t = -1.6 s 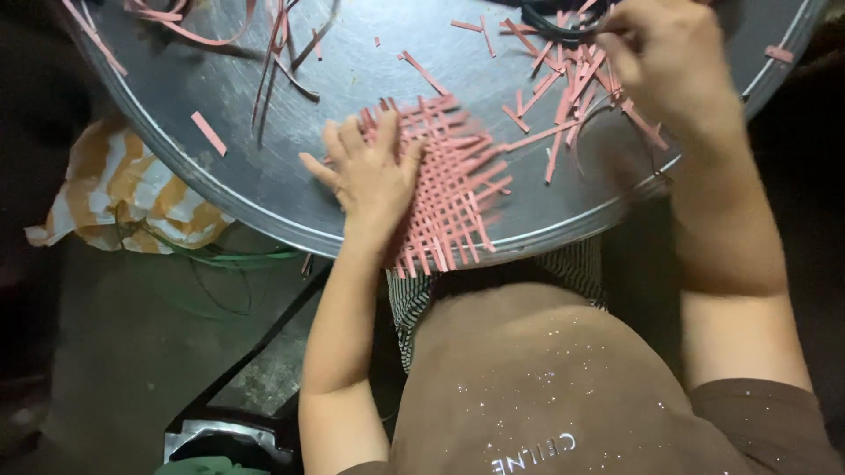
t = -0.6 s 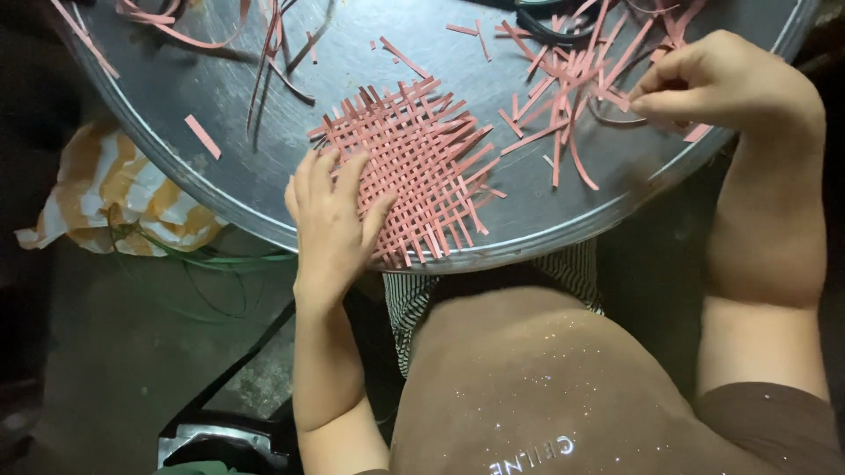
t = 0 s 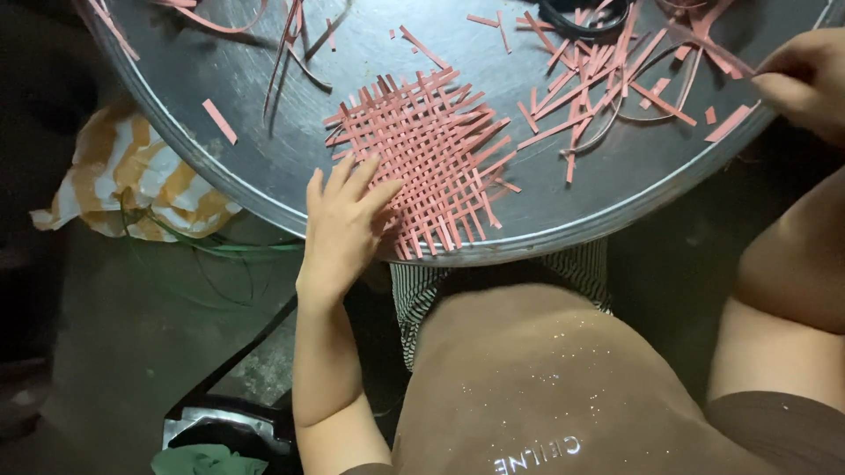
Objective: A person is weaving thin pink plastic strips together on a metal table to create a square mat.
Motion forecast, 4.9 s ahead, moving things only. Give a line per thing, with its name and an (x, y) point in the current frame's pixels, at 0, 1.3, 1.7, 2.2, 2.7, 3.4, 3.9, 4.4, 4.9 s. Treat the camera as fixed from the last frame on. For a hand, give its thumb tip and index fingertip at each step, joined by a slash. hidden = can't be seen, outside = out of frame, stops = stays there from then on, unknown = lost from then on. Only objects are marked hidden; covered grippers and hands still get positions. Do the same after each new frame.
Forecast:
pink woven mat: (417, 164) (418, 158) (420, 158) (405, 162) (406, 178) (449, 176) (470, 186) stops
thin pink plastic strip: (713, 49) (437, 64) (406, 72) (372, 80) (483, 57) (474, 100) (459, 103) (493, 70) (483, 71)
left hand: (387, 211)/(396, 185) (427, 205)/(413, 167) (443, 213)/(431, 175) (437, 206)/(422, 170) (403, 207)/(417, 180) (495, 213)/(449, 161) (449, 174)/(459, 180) (475, 181)/(465, 142) (477, 145)/(481, 134)
right hand: (752, 80)/(756, 79) (486, 76)/(488, 82) (418, 71)/(410, 74) (422, 57)/(417, 67) (510, 87)/(510, 92) (517, 119)/(511, 120) (506, 108)/(495, 105) (548, 88)/(535, 80) (537, 85)/(522, 80)

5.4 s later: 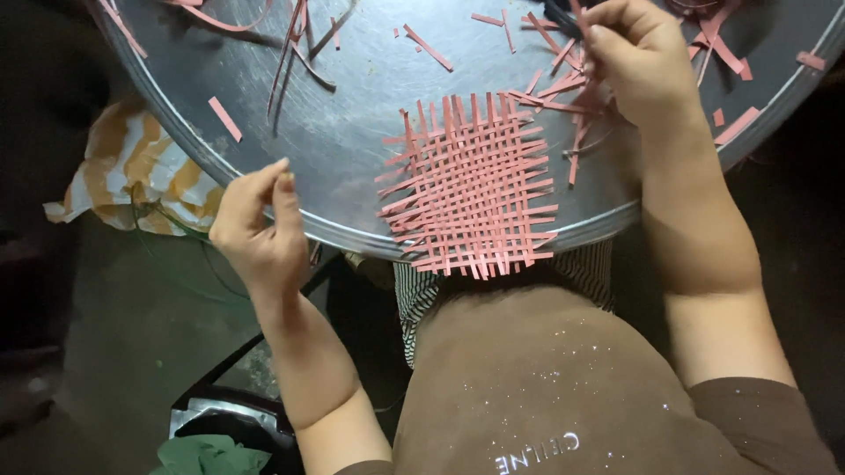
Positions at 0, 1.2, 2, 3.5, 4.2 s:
thin pink plastic strip: (581, 21) (578, 24) (533, 30) (467, 78) (465, 88)
left hand: (285, 177)/(288, 166) (315, 207)/(319, 201) (305, 200)/(314, 194) (500, 161)/(485, 129) (500, 173)/(483, 126)
right hand: (592, 32)/(583, 22) (592, 35)/(586, 33) (568, 53)/(562, 50) (514, 82)/(505, 83) (513, 94)/(511, 98)

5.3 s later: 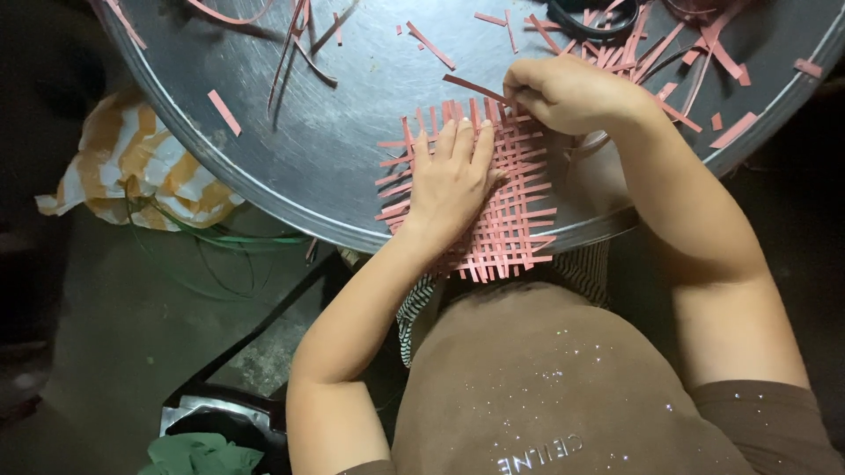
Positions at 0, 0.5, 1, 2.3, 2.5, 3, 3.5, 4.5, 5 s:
thin pink plastic strip: (482, 90) (480, 108) (479, 110) (494, 107) (488, 106) (497, 111) (487, 112) stops
left hand: (502, 171)/(486, 125) (502, 168)/(486, 129) (502, 165)/(481, 136) (464, 121)/(483, 108) (462, 113)/(480, 88) (490, 118)/(484, 98) (480, 122)/(485, 101) (482, 116)/(480, 105) (483, 121)/(474, 124)
right hand: (523, 96)/(513, 97) (521, 112)/(513, 99) (529, 109)/(502, 94) (504, 118)/(500, 97) stops

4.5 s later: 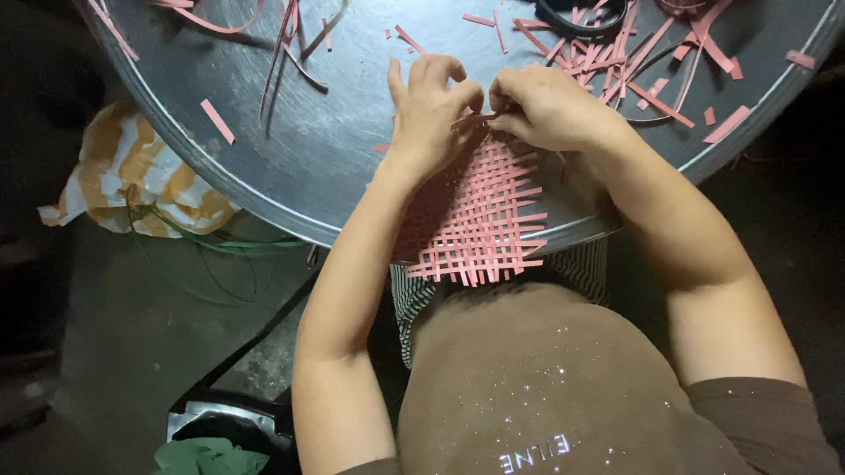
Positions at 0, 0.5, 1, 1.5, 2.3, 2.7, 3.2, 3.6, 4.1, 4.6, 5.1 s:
thin pink plastic strip: (479, 117) (480, 117) (482, 113) (491, 119) (491, 120) (486, 123) (488, 129) (487, 133) (486, 134) (476, 134) (488, 134)
left hand: (475, 116)/(472, 105) (476, 122)/(466, 125) (470, 116)/(473, 127) (465, 110)/(470, 129) (457, 113)/(474, 122) (467, 115)/(463, 127) (476, 116)/(467, 133) (474, 117)/(460, 128) (467, 129)/(456, 128) (468, 118)/(456, 129) (464, 127)/(456, 126)
right hand: (495, 122)/(500, 106) (498, 117)/(500, 106) (494, 120)/(500, 104) (501, 125)/(494, 105) (499, 129)/(498, 108) (506, 133)/(503, 116) (506, 136)/(499, 120) (509, 134)/(501, 120) (508, 138)/(499, 127) (492, 134)/(488, 127) (510, 150)/(518, 115)

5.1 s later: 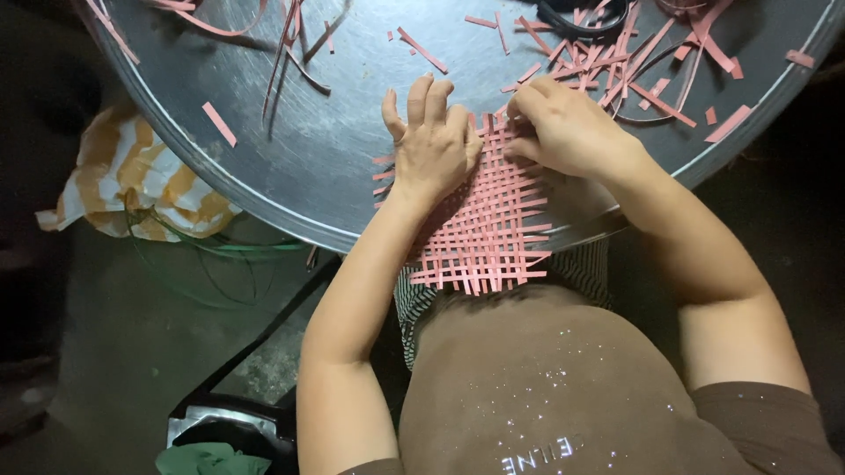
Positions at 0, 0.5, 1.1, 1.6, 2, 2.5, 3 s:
thin pink plastic strip: (488, 135) (488, 134) (472, 135) (460, 141) (456, 135) (466, 126) (472, 134)
left hand: (465, 128)/(457, 127) (465, 132)/(454, 129) (470, 129)/(451, 134) (446, 137)/(435, 127) (452, 72)/(452, 89) (467, 114)/(463, 115) (472, 108)/(469, 116)
right hand: (511, 151)/(518, 116) (515, 151)/(517, 119) (485, 133)/(486, 126) (474, 139)/(483, 124) (480, 128)/(488, 123) stops

